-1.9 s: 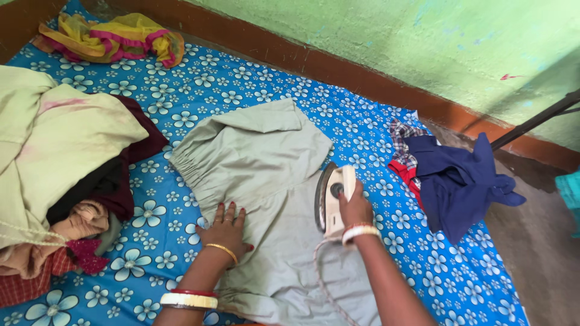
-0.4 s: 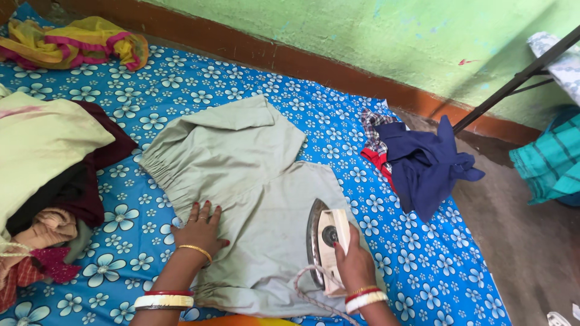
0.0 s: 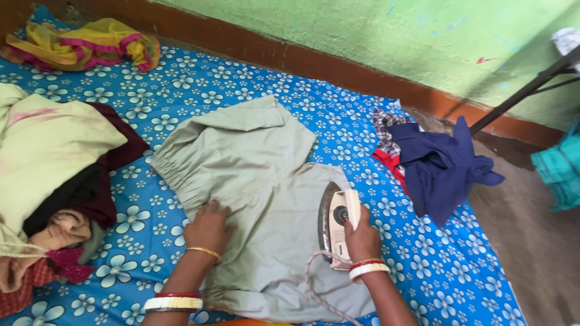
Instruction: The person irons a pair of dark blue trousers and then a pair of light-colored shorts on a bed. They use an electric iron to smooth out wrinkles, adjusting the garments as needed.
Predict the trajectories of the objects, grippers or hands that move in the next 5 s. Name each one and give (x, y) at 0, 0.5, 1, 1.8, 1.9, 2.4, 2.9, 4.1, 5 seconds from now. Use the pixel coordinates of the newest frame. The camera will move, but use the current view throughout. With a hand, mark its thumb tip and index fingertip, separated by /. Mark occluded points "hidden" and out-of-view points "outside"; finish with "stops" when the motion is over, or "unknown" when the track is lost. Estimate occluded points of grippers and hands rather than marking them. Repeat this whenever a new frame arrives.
cream electric iron: (341, 224) (341, 220) (342, 221) (344, 227) (348, 229) (413, 263) (417, 271) stops
light grey shorts: (258, 206) (260, 204) (265, 205) (286, 236) (287, 238) (288, 233) (278, 233) (299, 238) (292, 245)
left hand: (236, 225)/(226, 208) (170, 184)/(170, 186) (189, 175)/(192, 181) (266, 265)/(260, 232) (276, 276)/(271, 241) (262, 268)/(269, 246) (259, 271)/(268, 266) (229, 239)/(199, 217) (215, 228)/(196, 224)
right hand: (346, 223)/(362, 204) (348, 221)/(363, 205) (347, 222)/(363, 205) (344, 221)/(358, 206) (351, 219)/(363, 208) (415, 253)/(436, 248) (282, 172)/(285, 167) (294, 283)/(296, 273) (225, 316)/(237, 290)

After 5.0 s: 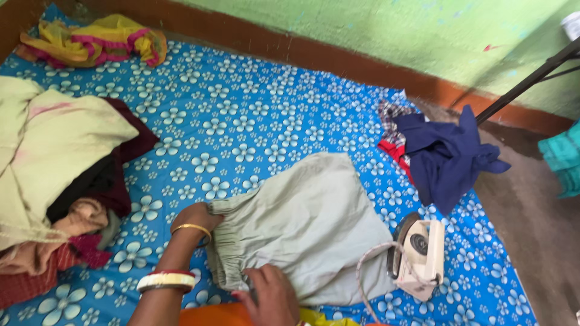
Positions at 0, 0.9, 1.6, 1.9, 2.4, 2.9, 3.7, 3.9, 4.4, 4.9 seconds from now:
cream electric iron: (417, 254) (417, 254) (417, 254) (417, 254) (417, 254) (417, 254) (417, 254) (417, 254) (416, 251) (371, 215)
light grey shorts: (299, 231) (298, 211) (274, 209) (250, 216) (265, 126) (287, 187) (305, 204) (306, 208) (302, 210) (292, 205)
left hand: (225, 214)/(206, 211) (217, 210)/(212, 212) (194, 179)/(191, 183) (148, 167)/(143, 168) (154, 136)/(118, 109) (250, 212)/(241, 190) (269, 250)/(270, 224) (243, 199)/(232, 185) (231, 194)/(215, 186) (254, 206)/(227, 175)
right hand: (236, 294)/(247, 271) (345, 251)/(343, 247) (330, 259)/(327, 247) (303, 263)/(293, 245) (416, 131)/(408, 116) (316, 228)/(315, 216) (337, 245)/(346, 231) (385, 224)/(397, 214) (418, 252)/(428, 257) (379, 226)/(388, 219)

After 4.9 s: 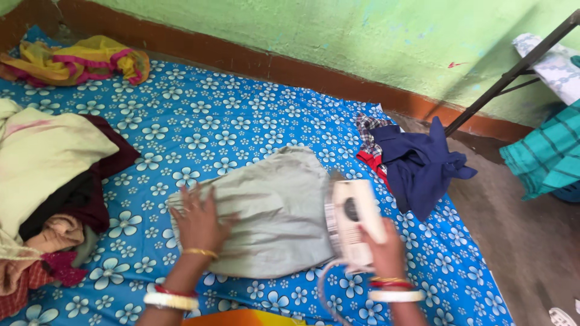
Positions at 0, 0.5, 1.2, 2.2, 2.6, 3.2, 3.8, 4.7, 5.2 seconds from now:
cream electric iron: (352, 220) (258, 229) (318, 207) (334, 218) (339, 233) (330, 236) (320, 235) stops
light grey shorts: (267, 217) (267, 217) (267, 217) (267, 217) (267, 217) (267, 217) (271, 213) (279, 215) (280, 213)
left hand: (237, 215)/(210, 185) (236, 271)/(215, 212) (237, 272)/(223, 211) (264, 294)/(271, 257) (263, 287)/(266, 262) (262, 281)/(264, 264) (259, 278)/(264, 265) (258, 271)/(262, 261) (258, 266)/(261, 259)
right hand: (361, 231)/(369, 224) (263, 240)/(272, 230) (326, 214)/(335, 210) (338, 221)/(352, 216) (345, 237)/(356, 233) (328, 239)/(344, 235) (356, 233)/(367, 230) (364, 239)/(374, 238) (319, 246)/(336, 241)

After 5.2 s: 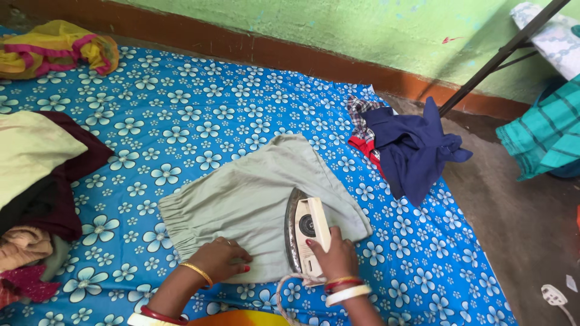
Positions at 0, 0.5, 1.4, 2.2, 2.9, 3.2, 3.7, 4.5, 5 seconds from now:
cream electric iron: (307, 234) (321, 219) (295, 237) (295, 237) (298, 204) (307, 175) (320, 224) (328, 197) (337, 208)
left hand: (246, 269)/(248, 261) (247, 269)/(248, 264) (242, 265)/(242, 266) (244, 259)/(245, 259) (237, 265)/(232, 215) stops
right hand: (308, 242)/(326, 235) (328, 220)/(344, 216) (326, 185)/(325, 190) (328, 171)/(326, 167) (308, 210)/(321, 189) (314, 179)/(329, 159) (328, 233)/(344, 206) (334, 204)/(349, 180) (347, 215)/(361, 191)

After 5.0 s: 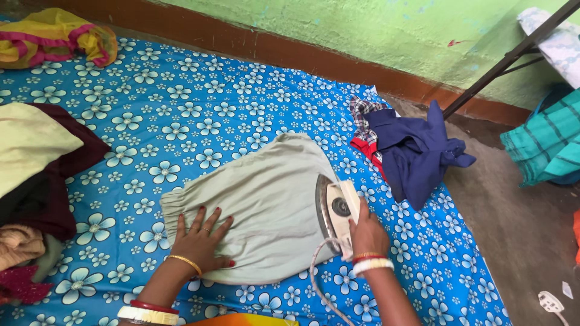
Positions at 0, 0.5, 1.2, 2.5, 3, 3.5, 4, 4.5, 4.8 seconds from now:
cream electric iron: (339, 214) (339, 202) (332, 187) (283, 212) (267, 194) (265, 224) (255, 197) (254, 238) (246, 212)
left hand: (234, 266)/(231, 218) (234, 266)/(232, 219) (234, 267)/(232, 217) (234, 268)/(232, 217) (236, 268)/(233, 213) (235, 266)/(232, 210) (236, 267)/(231, 209) (234, 265)/(216, 202) (233, 263)/(222, 202)
right hand: (349, 221)/(364, 197) (346, 209)/(361, 187) (338, 192)/(354, 175) (289, 217)/(306, 197) (271, 198)/(287, 178) (270, 231)/(288, 206) (261, 202)/(275, 178) (259, 246)/(276, 214) (253, 217)/(266, 191)

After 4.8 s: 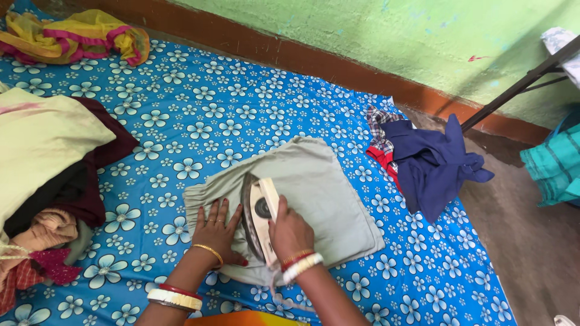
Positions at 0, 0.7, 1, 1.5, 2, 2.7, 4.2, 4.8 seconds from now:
cream electric iron: (263, 216) (261, 243) (254, 218) (265, 243) (273, 207) (302, 228) (326, 224) (331, 206)
right hand: (270, 222)/(283, 197) (265, 254)/(282, 223) (261, 224)/(275, 197) (271, 252)/(288, 222) (280, 211)/(296, 189) (310, 235)/(325, 211) (330, 230)/(350, 212) (338, 211)/(355, 194)

